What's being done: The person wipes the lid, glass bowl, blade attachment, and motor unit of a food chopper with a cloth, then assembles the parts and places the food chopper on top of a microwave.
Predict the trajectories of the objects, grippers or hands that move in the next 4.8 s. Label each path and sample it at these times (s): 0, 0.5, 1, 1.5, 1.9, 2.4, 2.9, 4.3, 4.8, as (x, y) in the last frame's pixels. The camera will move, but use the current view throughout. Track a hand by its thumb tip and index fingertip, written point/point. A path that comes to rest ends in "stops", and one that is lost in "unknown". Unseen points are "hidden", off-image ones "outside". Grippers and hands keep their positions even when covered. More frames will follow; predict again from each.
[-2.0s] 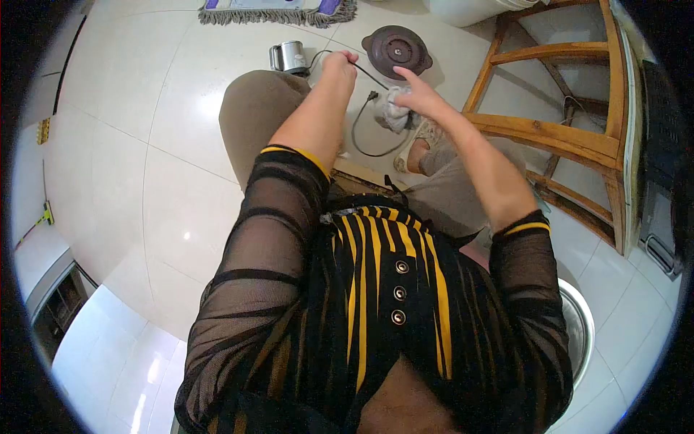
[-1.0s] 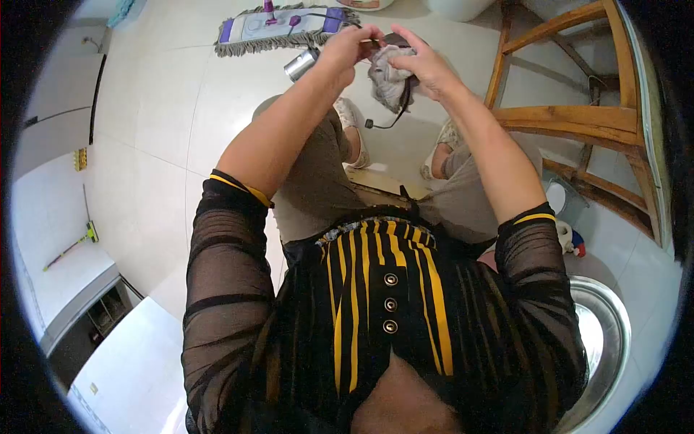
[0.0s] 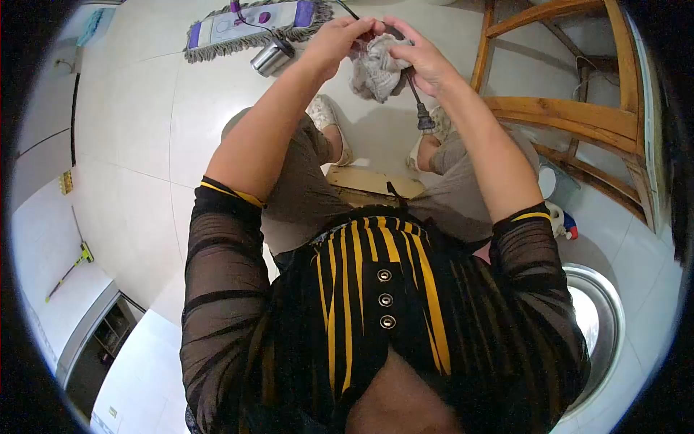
grey cleaning cloth: (378, 68) (379, 69) (380, 51) (364, 65) (382, 61) (409, 34) (389, 53) (451, 45) (429, 80)
black power cord with plug: (413, 89) (344, 26) (337, 10) (345, 17) (352, 12) (365, 19) (351, 9) (252, 27) (297, 54)
left hand: (370, 19)/(381, 29) outside/(328, 8) (358, 13)/(370, 27) (348, 6)/(364, 19) (373, 25)/(373, 40) (354, 5)/(371, 15) (376, 24)/(378, 33) (232, 31)/(234, 33) (352, 34)/(349, 29)
right hand: (389, 50)/(383, 22) (378, 54)/(375, 22) (392, 32)/(393, 13) (369, 54)/(370, 40) (387, 32)/(389, 28) (421, 16)/(420, 10) (395, 33)/(399, 24) (480, 22)/(475, 22) (437, 52)/(433, 56)

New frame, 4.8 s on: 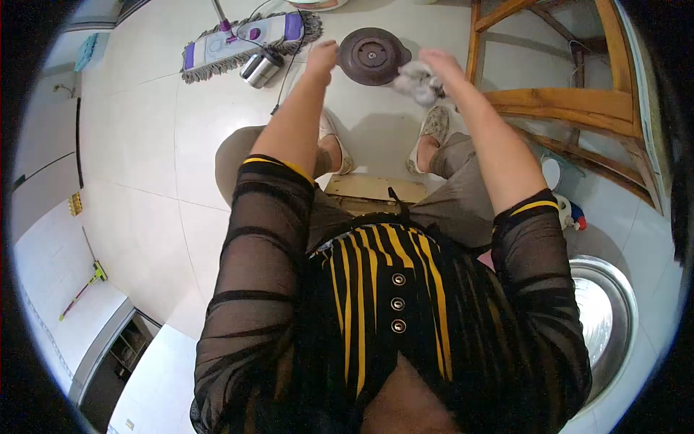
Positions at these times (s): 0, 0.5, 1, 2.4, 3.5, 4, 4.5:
grey cleaning cloth: (419, 82) (417, 81) (410, 72) (460, 1) (372, 45) (381, 33) (400, 30)
dark brown round chopper lid: (371, 56) (369, 52) (370, 50) (349, 50) (396, 92) (387, 81) (389, 76)
left hand: (339, 44)/(336, 40) (339, 60)/(328, 57) (339, 63)/(333, 56) (342, 11)/(354, 8) (397, 80)/(394, 71) (384, 80)/(383, 67) (385, 81)/(384, 64)
right hand: (423, 53)/(420, 58) (411, 61)/(417, 58) (408, 53)/(414, 51) outside (373, 40)/(382, 30) (384, 31)/(386, 22) (397, 23)/(401, 15)

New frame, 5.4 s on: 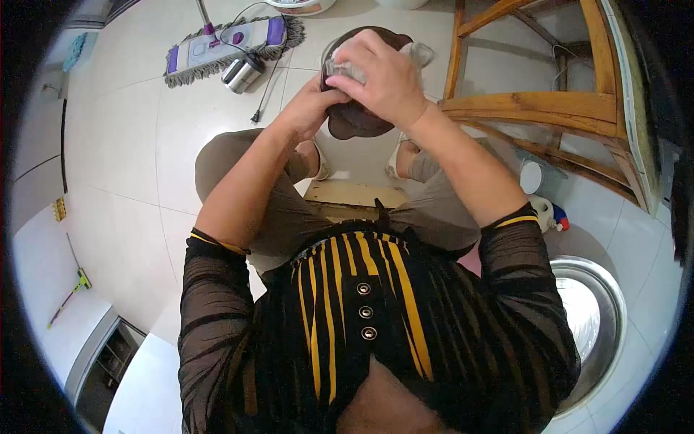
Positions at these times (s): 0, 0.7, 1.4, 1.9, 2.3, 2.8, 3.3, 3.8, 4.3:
grey cleaning cloth: (345, 72) (385, 62) (367, 86) (416, 57) (335, 82) (356, 60) (359, 60) (389, 74) (397, 70)
left hand: (352, 91)/(356, 76) (353, 86)/(356, 70) (356, 95)/(355, 79) (341, 71)/(364, 56) (350, 98)/(354, 82) (356, 98)/(359, 75) (356, 89)/(359, 75) (357, 91)/(360, 76) (355, 85)/(358, 74)
right hand: (338, 77)/(346, 61) (370, 40)/(376, 33) (343, 66)/(347, 54) (403, 26)/(401, 8) (337, 90)/(331, 69) (351, 64)/(347, 44) (349, 62)/(348, 44) (367, 43)/(370, 32) (371, 36)/(378, 25)

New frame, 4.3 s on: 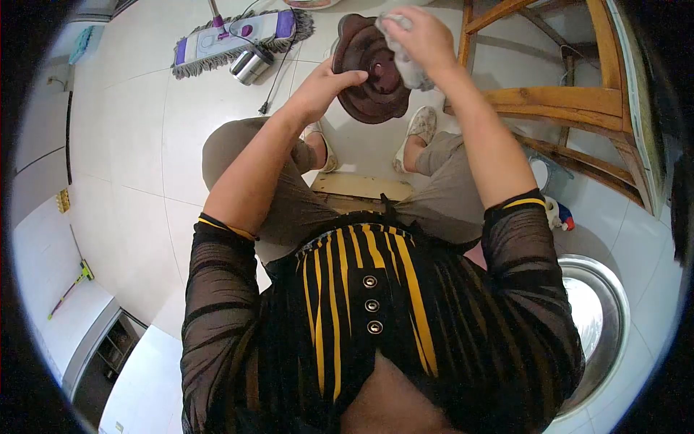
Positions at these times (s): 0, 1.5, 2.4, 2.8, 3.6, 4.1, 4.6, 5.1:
grey cleaning cloth: (407, 60) (394, 61) (384, 39) (397, 61) (345, 59) (360, 51) (359, 50) (367, 48)
dark brown round chopper lid: (372, 72) (366, 68) (370, 79) (370, 73) (359, 101) (360, 91) (358, 74) (362, 70)
right hand: (381, 26)/(388, 17) (375, 34)/(382, 26) (380, 40)/(383, 30) (385, 22)/(393, 16) (336, 66)/(341, 51) (349, 51)/(356, 37) (355, 47)/(361, 35) (360, 49)/(368, 38)

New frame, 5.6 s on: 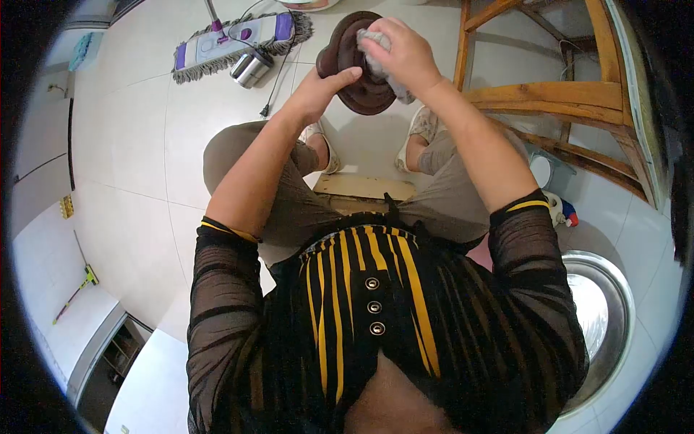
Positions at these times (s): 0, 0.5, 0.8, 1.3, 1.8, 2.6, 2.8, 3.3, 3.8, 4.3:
grey cleaning cloth: (378, 60) (382, 68) (359, 56) (416, 63) (350, 73) (388, 62) (401, 47) (393, 62) (402, 60) (386, 69)
dark brown round chopper lid: (359, 64) (360, 75) (364, 83) (377, 75) (359, 103) (368, 86) (373, 80) (369, 77) (371, 75) (367, 83)
left hand: (359, 72)/(356, 56) (368, 82)/(367, 70) (369, 83)/(370, 73) (369, 80)/(378, 67) (363, 86)/(362, 70) (372, 87)/(370, 73) (375, 88)/(374, 72) (368, 85)/(368, 70) (368, 79)/(371, 68) (330, 42)/(358, 48)
right hand: (366, 41)/(374, 33) (364, 40)/(372, 30) (349, 59)/(355, 45) (394, 22)/(395, 20) (345, 72)/(347, 59) (368, 30)/(375, 19) (390, 18)/(399, 14) (381, 21)/(389, 16) (385, 26)/(392, 27) (368, 49)/(369, 39)

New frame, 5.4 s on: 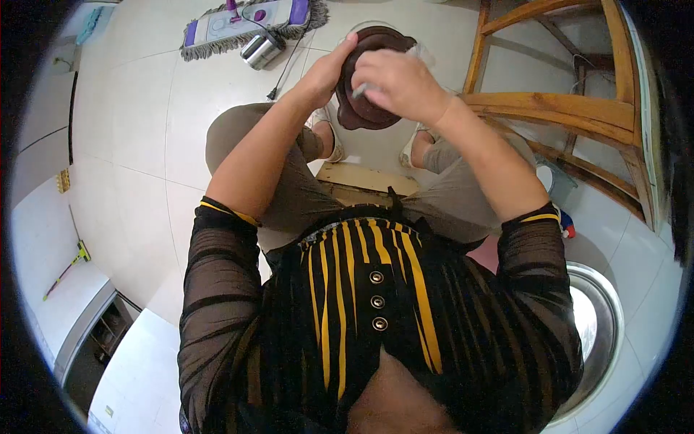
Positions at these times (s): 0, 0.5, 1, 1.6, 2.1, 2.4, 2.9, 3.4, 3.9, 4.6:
grey cleaning cloth: (364, 87) (407, 49) (396, 79) (391, 75) (399, 60) (426, 58) (391, 36) (462, 47) (436, 32) (434, 35)
dark brown round chopper lid: (371, 80) (376, 60) (362, 37) (366, 44) (371, 50) (374, 46) (379, 64) (408, 71) (373, 16) outside
left hand: (351, 37)/(368, 49) (360, 34)/(372, 43) (319, 15)/(343, 15) (341, 25)/(358, 32) (346, 26)/(363, 30) (347, 24)/(359, 33) (360, 35)/(380, 43) (368, 38)/(389, 45) (318, 4)/outside outside
right hand: (370, 92)/(364, 83) (407, 36)/(406, 28) (392, 58)/(395, 48) (385, 58)/(375, 47) (405, 52)/(398, 41) (451, 14)/(431, 6) (390, 34)/(386, 15) (453, 24)/(448, 23) (439, 22)/(420, 14) (441, 5)/outside

